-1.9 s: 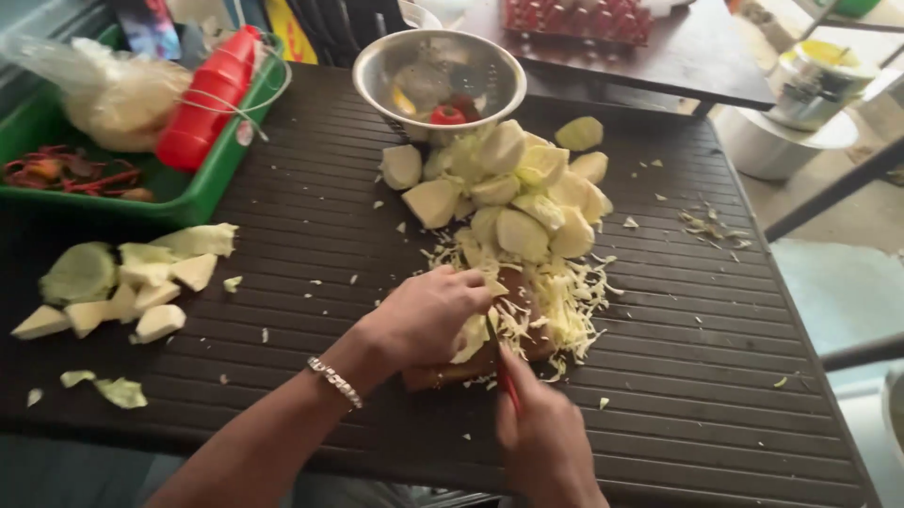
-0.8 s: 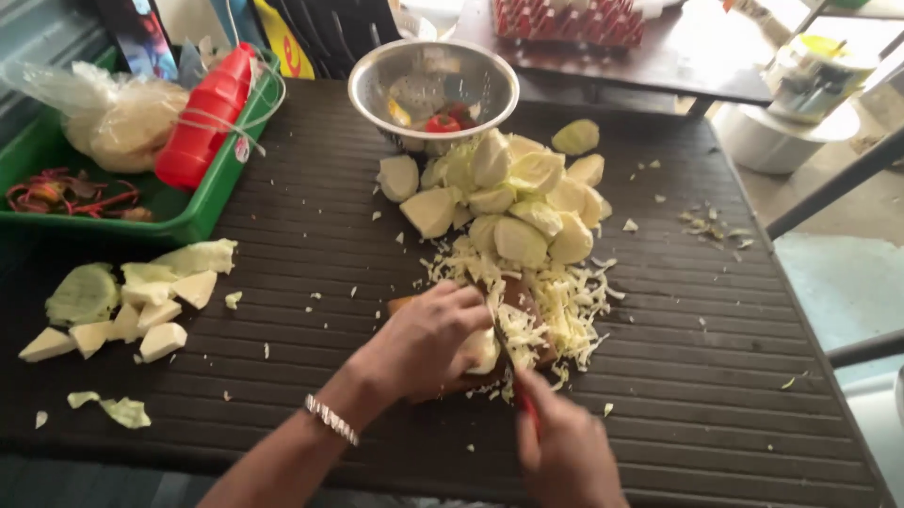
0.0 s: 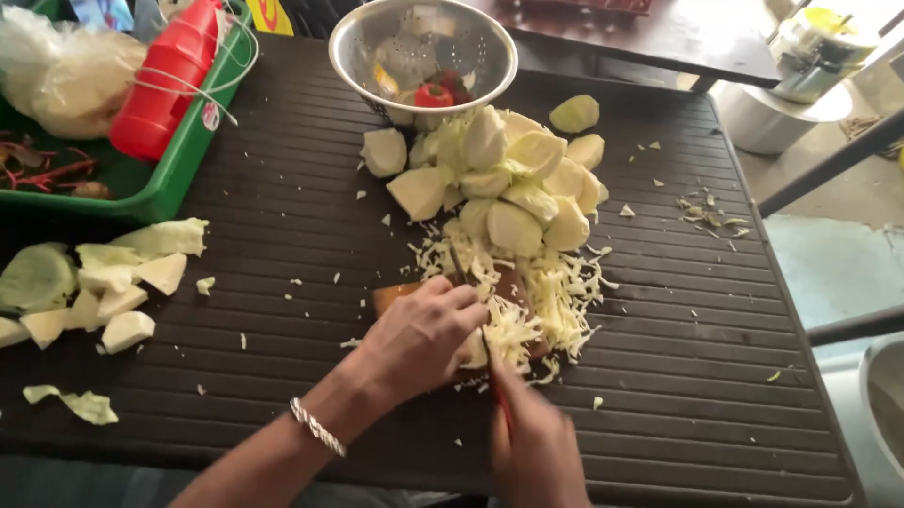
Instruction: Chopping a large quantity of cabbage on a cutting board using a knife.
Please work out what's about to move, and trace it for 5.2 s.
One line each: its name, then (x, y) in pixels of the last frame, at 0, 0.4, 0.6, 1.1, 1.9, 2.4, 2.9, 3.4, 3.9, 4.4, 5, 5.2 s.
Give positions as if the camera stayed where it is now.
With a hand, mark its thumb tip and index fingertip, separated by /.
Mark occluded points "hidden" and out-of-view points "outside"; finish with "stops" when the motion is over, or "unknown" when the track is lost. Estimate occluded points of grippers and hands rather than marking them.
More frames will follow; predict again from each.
red-handled knife: (486, 346) (494, 378) (486, 358) (519, 358) (510, 351) (507, 347) (490, 339) (502, 367) (490, 326) (506, 393) (508, 338) (507, 338)
cabbage wedge: (470, 347) (473, 352) (470, 346) (476, 340) (484, 330) (489, 321) (476, 333) (480, 335) (480, 337) (475, 342) (466, 323) (465, 325)
left hand: (461, 356)/(477, 327) (464, 354)/(475, 325) (459, 352)/(470, 321) (480, 358)/(474, 311) (463, 320)/(490, 296) (472, 321)/(486, 302) (467, 330)/(479, 312) (473, 338)/(480, 314) (478, 344)/(475, 319) (484, 358)/(478, 321) (476, 345)/(468, 297) (459, 334)/(466, 297)
right hand: (499, 409)/(497, 355) (512, 436)/(502, 377) (504, 409)/(495, 348) (535, 430)/(541, 371) (522, 409)/(517, 349) (523, 408)/(517, 352) (515, 402)/(507, 338) (520, 421)/(510, 364) (509, 393)/(503, 336) (525, 462)/(517, 402) (527, 406)/(529, 356) (525, 407)/(525, 352)

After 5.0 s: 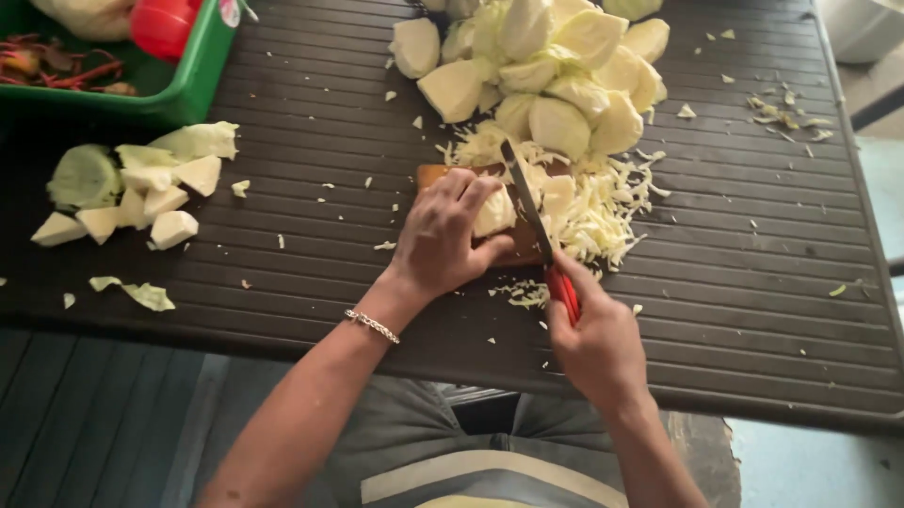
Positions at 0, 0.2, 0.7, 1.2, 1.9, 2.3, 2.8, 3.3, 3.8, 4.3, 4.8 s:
red-handled knife: (537, 230) (536, 229) (518, 232) (524, 249) (531, 248) (538, 238) (527, 244) (519, 229) (537, 267) (511, 257) (520, 248)
left hand: (503, 236)/(495, 183) (485, 223)/(492, 184) (486, 215)/(496, 213) (484, 221)/(494, 204) (495, 235)/(500, 201) (502, 237)/(506, 202) (494, 202)/(506, 205) (503, 216)/(499, 207) (494, 220)/(501, 202) (487, 209)/(489, 210) (490, 221)/(492, 215)
right hand: (555, 296)/(560, 248) (554, 297)/(555, 243) (534, 289)/(529, 236) (526, 310)/(521, 254) (538, 280)/(531, 231) (552, 304)/(556, 258) (530, 310)/(527, 248) (529, 300)/(527, 243) (551, 345)/(545, 277) (519, 306)/(518, 248) (529, 288)/(530, 235)

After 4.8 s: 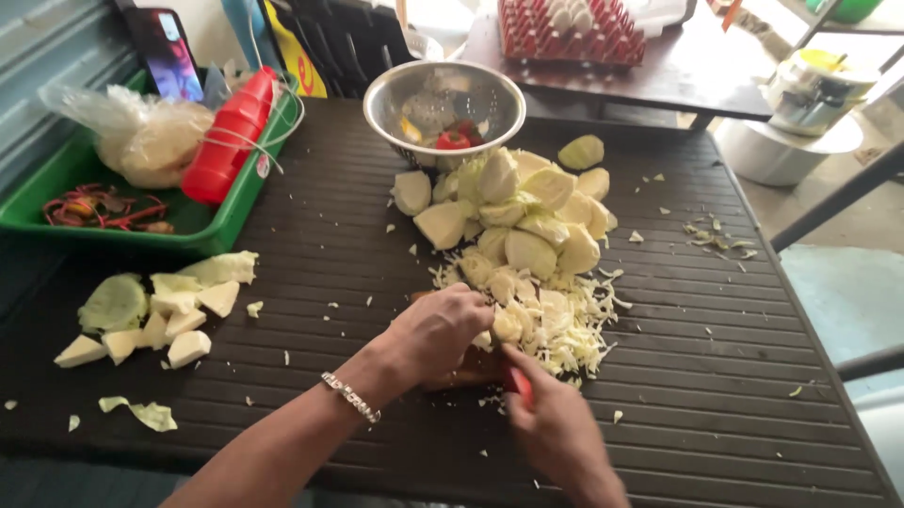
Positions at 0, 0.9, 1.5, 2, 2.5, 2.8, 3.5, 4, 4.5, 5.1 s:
red-handled knife: (504, 356) (483, 365) (504, 363) (505, 369) (528, 335) (532, 363) (524, 363) (497, 374) (530, 384) (558, 354)
left hand: (477, 332)/(478, 327) (470, 336)/(466, 336) (466, 338)/(474, 333) (465, 337)/(471, 332) (474, 338)/(484, 329) (484, 342)/(489, 335) (472, 339)/(477, 335) (469, 331)/(472, 326) (419, 397)/(416, 392) (347, 440)/(332, 453)
right hand: (514, 395)/(513, 344) (495, 414)/(491, 353) (536, 442)/(517, 365) (538, 440)/(521, 367) (547, 402)/(546, 350) (565, 437)/(550, 365) (567, 444)/(547, 368) (521, 433)/(514, 377) (566, 438)/(543, 378) (606, 402)/(619, 363)

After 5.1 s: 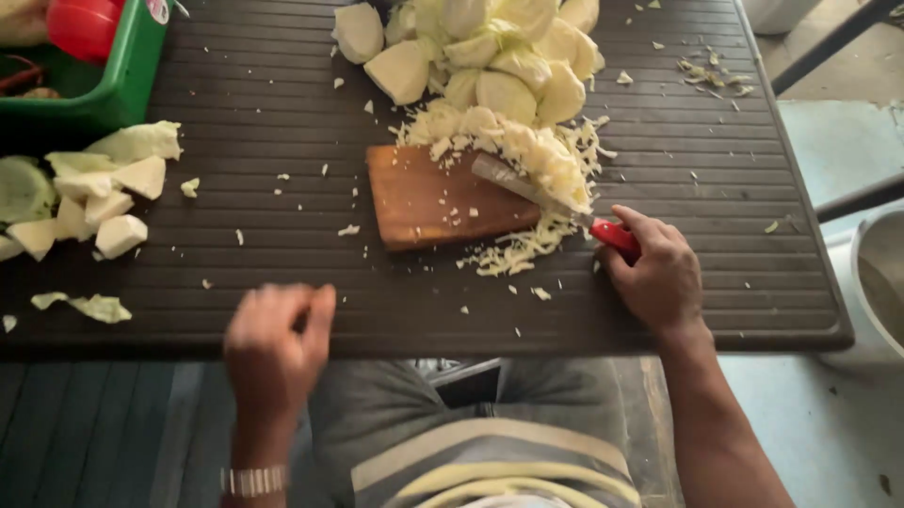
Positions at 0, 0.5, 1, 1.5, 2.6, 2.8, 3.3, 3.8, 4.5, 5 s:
red-handled knife: (551, 202) (580, 193) (597, 183) (596, 179) (603, 182) (605, 181) (603, 176) (602, 179) (599, 187) (577, 160)
pile of shredded cabbage: (540, 158) (562, 165) stops
left hand: (329, 294)/(315, 307) (344, 246)/(325, 257) (346, 245)/(328, 256) (344, 248)/(327, 260) (331, 255)/(318, 267) stops
right hand: (599, 247)/(616, 207) (623, 248)/(641, 221) (632, 240)/(652, 216) (634, 237)/(654, 213) (638, 241)/(660, 218) (638, 241)/(661, 218) (638, 239)/(661, 217) (637, 239)/(660, 218) (638, 249)/(663, 227) (627, 200)/(627, 180)

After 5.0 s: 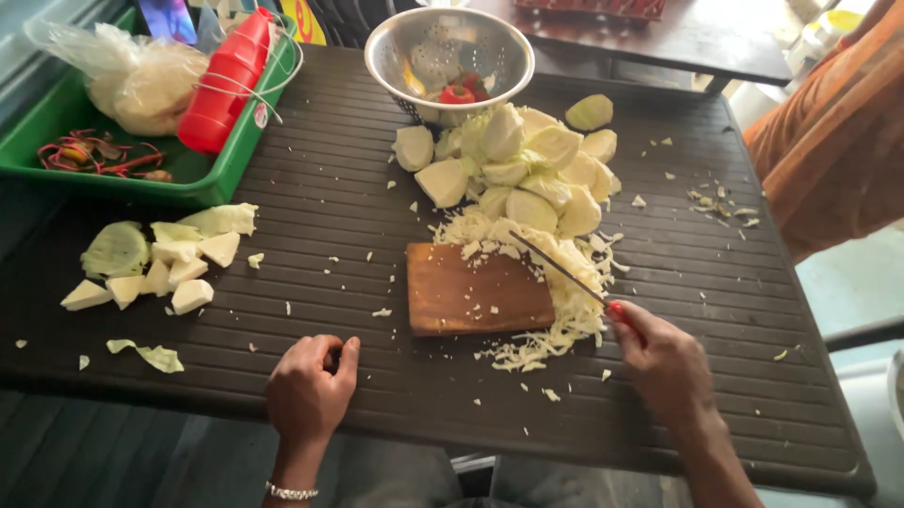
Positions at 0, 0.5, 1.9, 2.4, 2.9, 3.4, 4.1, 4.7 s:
red-handled knife: (575, 279) (550, 281) (572, 290) (572, 291) (589, 278) (597, 292) (597, 303) (590, 303)
right hand: (618, 320)/(619, 301) (592, 310)/(587, 291) (609, 332)/(625, 311) (609, 330)/(625, 309) (622, 326)/(633, 302) (623, 335)/(634, 313) (616, 340)/(629, 318) (619, 340)/(629, 319)

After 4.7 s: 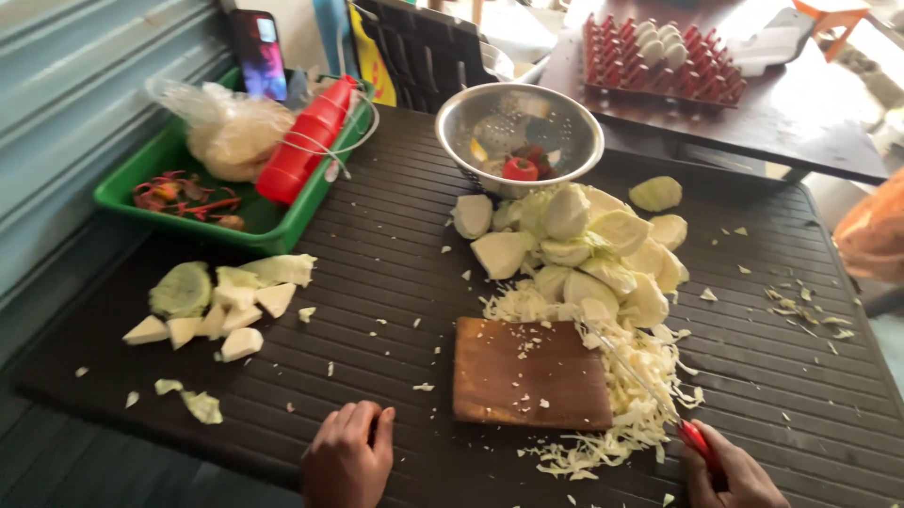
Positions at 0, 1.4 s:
red-handled knife: (654, 395) (670, 382)
left hand: (391, 409)/(377, 420) (387, 428)/(373, 436)
right hand: (689, 445)/(701, 421) (706, 446)/(730, 426)

